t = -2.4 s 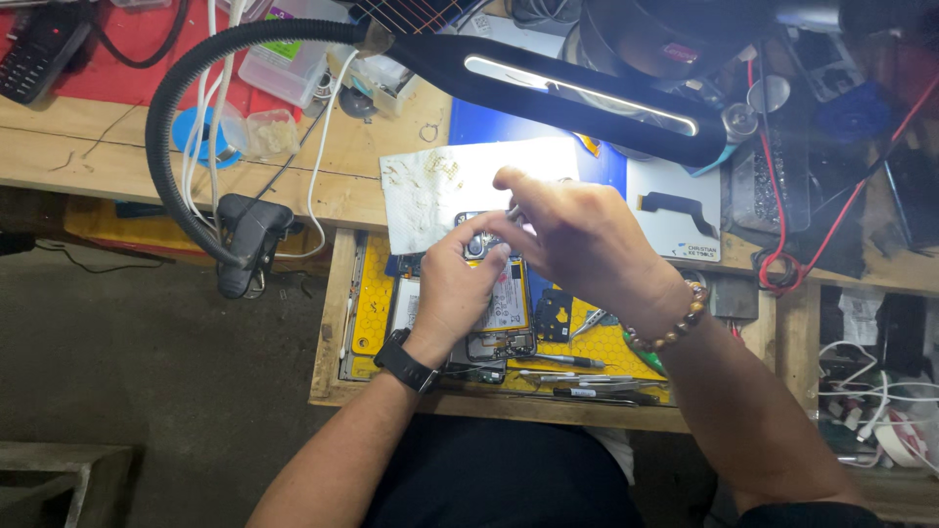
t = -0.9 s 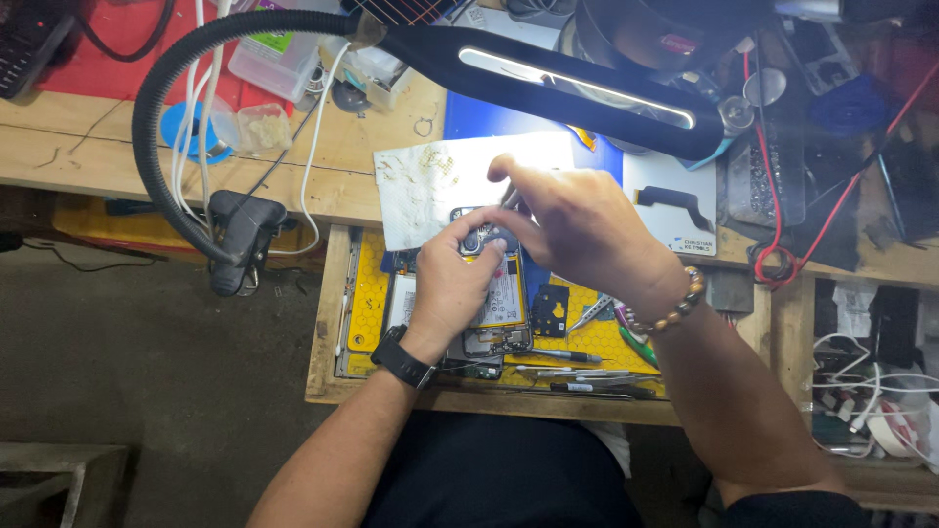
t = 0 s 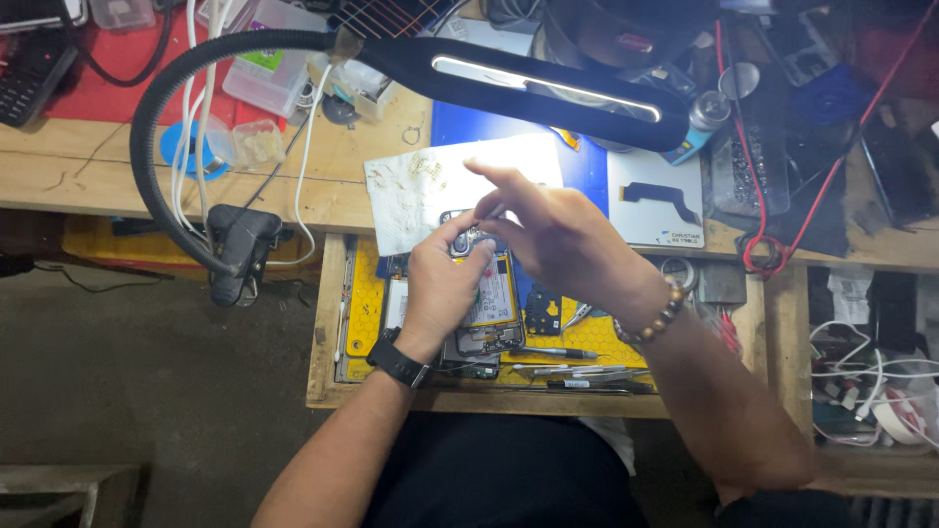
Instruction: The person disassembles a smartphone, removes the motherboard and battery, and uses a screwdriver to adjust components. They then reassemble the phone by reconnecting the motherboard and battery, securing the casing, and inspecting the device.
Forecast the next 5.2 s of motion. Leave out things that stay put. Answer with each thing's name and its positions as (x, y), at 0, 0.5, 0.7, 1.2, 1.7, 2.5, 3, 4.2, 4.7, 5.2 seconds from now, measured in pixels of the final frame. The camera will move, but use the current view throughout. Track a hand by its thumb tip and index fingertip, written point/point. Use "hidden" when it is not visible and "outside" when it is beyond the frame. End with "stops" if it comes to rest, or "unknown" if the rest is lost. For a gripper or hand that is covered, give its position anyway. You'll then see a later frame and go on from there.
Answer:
opened smartphone with yellow-edged battery: (483, 285) (490, 299) (491, 304) (490, 307) (492, 312) (500, 331) (492, 323) (502, 324) (505, 330) (509, 306)
red-capped precision screwdriver: (484, 217) (552, 257) (547, 257) (549, 255) (556, 255) (563, 277) (556, 278) (578, 310) (568, 334) (577, 289)
left hand: (491, 243)/(486, 210) (502, 265)/(502, 228) (507, 270)/(506, 233) (507, 271)/(507, 235) (506, 272)/(510, 237) (466, 283)/(474, 242) (494, 298)/(494, 267) (491, 295)/(510, 264) (497, 297)/(498, 250) (535, 367)/(520, 293)
right hand: (493, 226)/(479, 161) (534, 270)/(527, 266) (524, 265)/(520, 268) (523, 266)/(519, 270) (528, 266)/(522, 271) (535, 289)/(535, 294) (528, 289)/(525, 288) (535, 312)/(535, 307) (529, 319)/(537, 319) (544, 293)/(539, 286)

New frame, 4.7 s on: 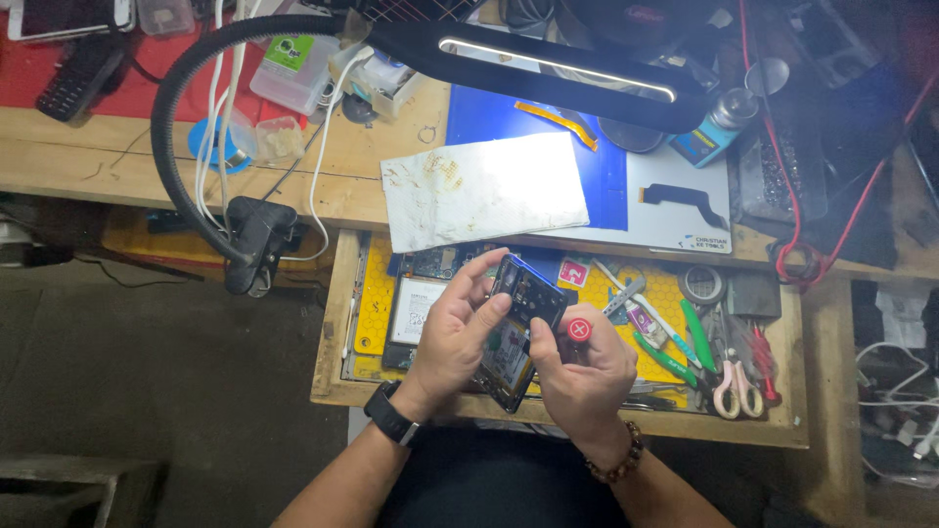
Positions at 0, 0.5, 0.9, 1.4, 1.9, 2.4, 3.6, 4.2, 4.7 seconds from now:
opened smartphone with yellow-edged battery: (514, 331) (519, 308) (515, 303) (514, 309) (519, 304) (504, 293) (486, 286) (463, 307) (521, 292)
red-capped precision screwdriver: (578, 337) (589, 292) (583, 290) (587, 277) (569, 262) (546, 262) (513, 246) (544, 245) (578, 244)
left hand: (507, 297)/(509, 251) (544, 370)/(529, 294) (529, 359)/(533, 292) (505, 361)/(539, 314) (506, 325)/(527, 299) (484, 339)/(498, 308) (458, 339)/(455, 313) (464, 352)/(459, 328) (519, 358)/(523, 292)
right hand: (538, 321)/(546, 321) (555, 295)/(550, 288) (553, 296)/(546, 293) (541, 286)/(548, 265) (520, 281)/(538, 270) (508, 284)/(521, 266) (490, 272)/(505, 266) unknown

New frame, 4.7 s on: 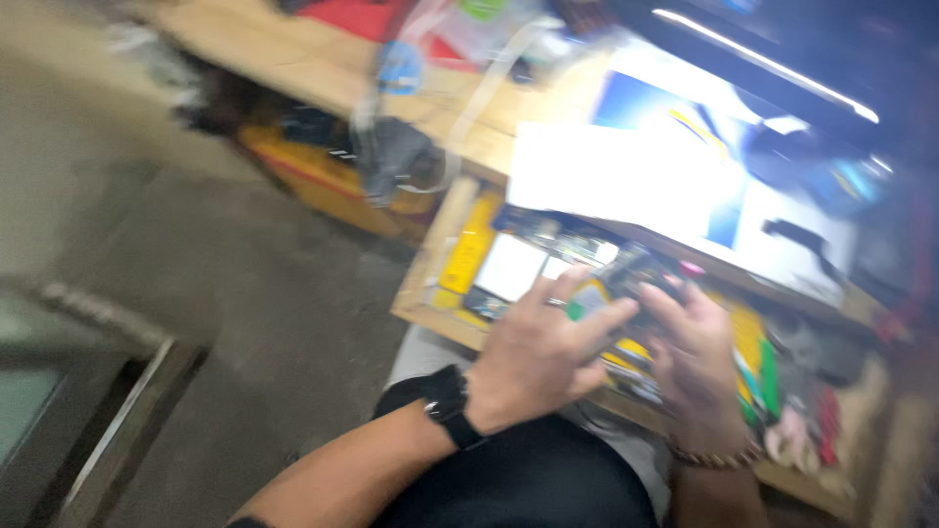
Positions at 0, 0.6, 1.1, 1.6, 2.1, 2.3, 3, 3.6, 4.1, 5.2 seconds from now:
opened smartphone with yellow-edged battery: (613, 305) (610, 354) (598, 357) (605, 366) (615, 360) (616, 360) (613, 362) (606, 377) (608, 382) (605, 394)
red-capped precision screwdriver: (687, 279) (701, 305) (691, 305) (690, 306) (688, 311) (688, 311) (686, 314) (689, 316) (672, 320) (677, 329)
left hand: (592, 368)/(625, 305) (607, 307)/(617, 304) (605, 303)/(608, 323) (606, 311)/(610, 324) (602, 316)/(601, 318) (599, 319)/(601, 317) (598, 329)/(598, 325) (618, 338)/(603, 340) (620, 358)/(609, 348) (604, 347)/(601, 349)
right hand: (652, 295)/(646, 276) (664, 310)/(653, 298) (656, 310)/(643, 297) (653, 313)/(645, 298) (629, 326)/(658, 291) (627, 327)/(656, 295) (626, 332)/(653, 291) (646, 325)/(659, 304) (634, 335)/(645, 317) (634, 333)/(643, 320)

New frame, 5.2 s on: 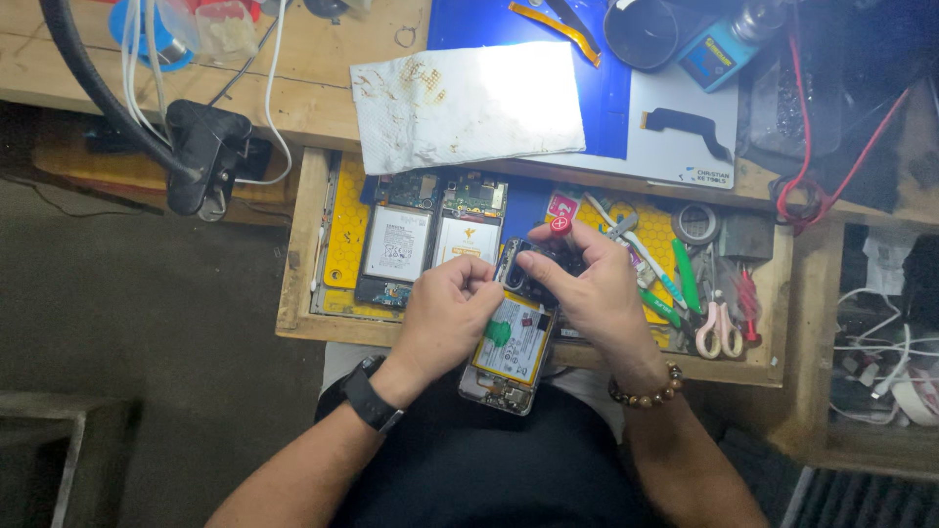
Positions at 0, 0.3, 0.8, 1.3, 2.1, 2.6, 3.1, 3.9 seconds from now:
opened smartphone with yellow-edged battery: (515, 330) (513, 317) (519, 309) (512, 312) (503, 312) (514, 304) (510, 293) (501, 259)
red-capped precision screwdriver: (565, 241) (594, 241) (591, 239) (592, 238) (597, 233) (585, 235) (572, 232) (559, 194)
left hand: (500, 284)/(501, 285) (490, 272)/(499, 278) (486, 267)/(504, 277) (484, 265)/(500, 276) (482, 265)/(500, 270) (486, 265)/(497, 264) (481, 259)/(490, 256) (477, 230)/(489, 211)
right hand: (525, 260)/(532, 242) (551, 249)/(554, 230) (552, 255)/(550, 228) (555, 254)/(551, 229) (575, 240)/(554, 226) (560, 247)/(549, 237) (533, 247)/(531, 235) (522, 214)/(519, 204)

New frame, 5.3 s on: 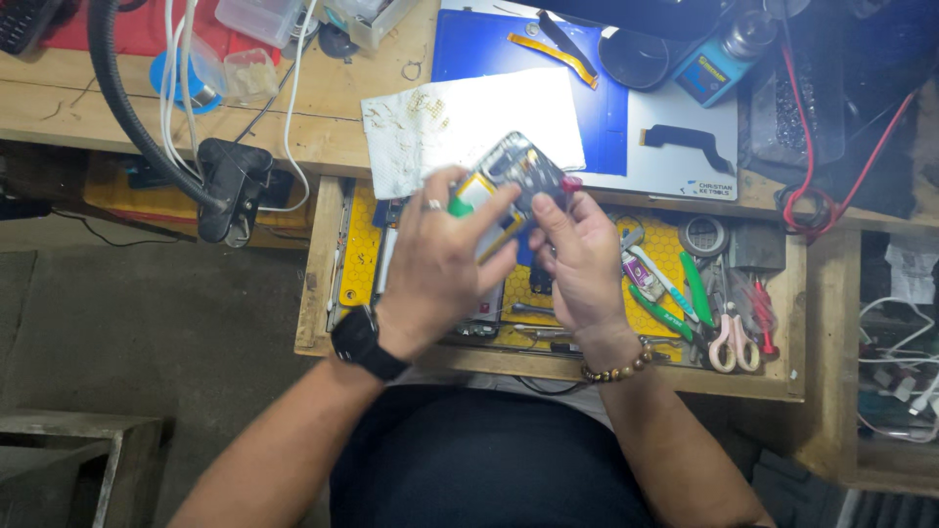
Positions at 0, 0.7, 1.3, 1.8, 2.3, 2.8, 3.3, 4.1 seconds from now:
opened smartphone with yellow-edged battery: (496, 198) (485, 41) (487, 46) (488, 31) (450, 60) stops
red-capped precision screwdriver: (569, 197) (647, 250) (639, 278) (624, 294) (632, 308) (625, 303) (620, 298) (627, 295)
left hand: (512, 246)/(512, 188) (489, 75)/(488, 25) (498, 68)/(489, 27) (492, 58)/(489, 13) (419, 240)/(418, 207) (397, 278)/(397, 256) (404, 286)/(409, 268) (409, 289)/(413, 270)
right hand: (542, 201)/(542, 195) (644, 264)/(650, 237) (643, 286)/(643, 272) (631, 303)/(632, 292) (632, 309)/(633, 302) (637, 310)/(627, 303) (640, 310)/(630, 300) (640, 307)/(633, 295)

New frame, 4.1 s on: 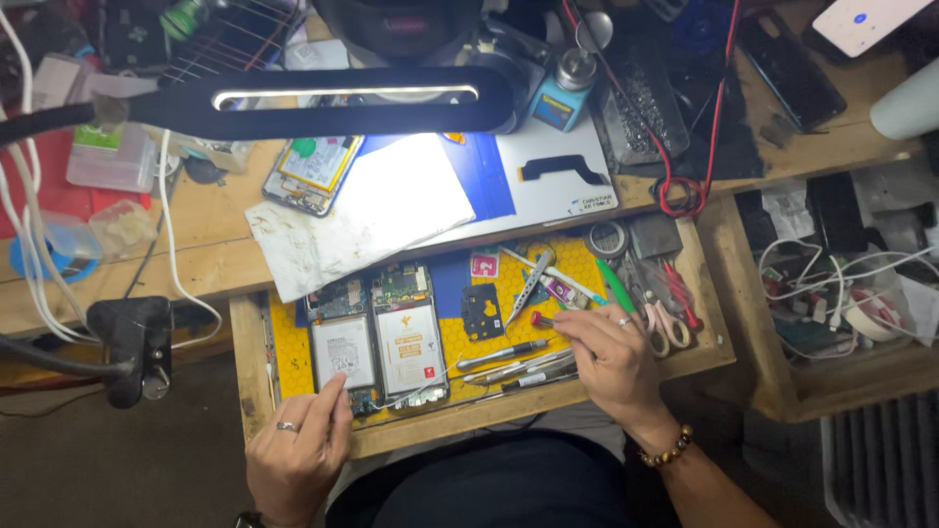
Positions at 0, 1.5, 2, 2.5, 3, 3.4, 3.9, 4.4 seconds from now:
red-capped precision screwdriver: (555, 326) (548, 335) (543, 345) (506, 377) stops
left hand: (341, 392)/(339, 373) (341, 402)/(333, 386) (317, 396)/(312, 414) (292, 398)/(286, 387) (278, 400)/(272, 389) (221, 456)/(214, 446) (287, 457)/(272, 444) (298, 467)/(274, 452)
right hand: (571, 332)/(559, 324) (562, 335)/(556, 323) (559, 335)/(561, 331) (481, 319)/(471, 307) (416, 288)/(402, 277) (428, 279)/(417, 270) stops

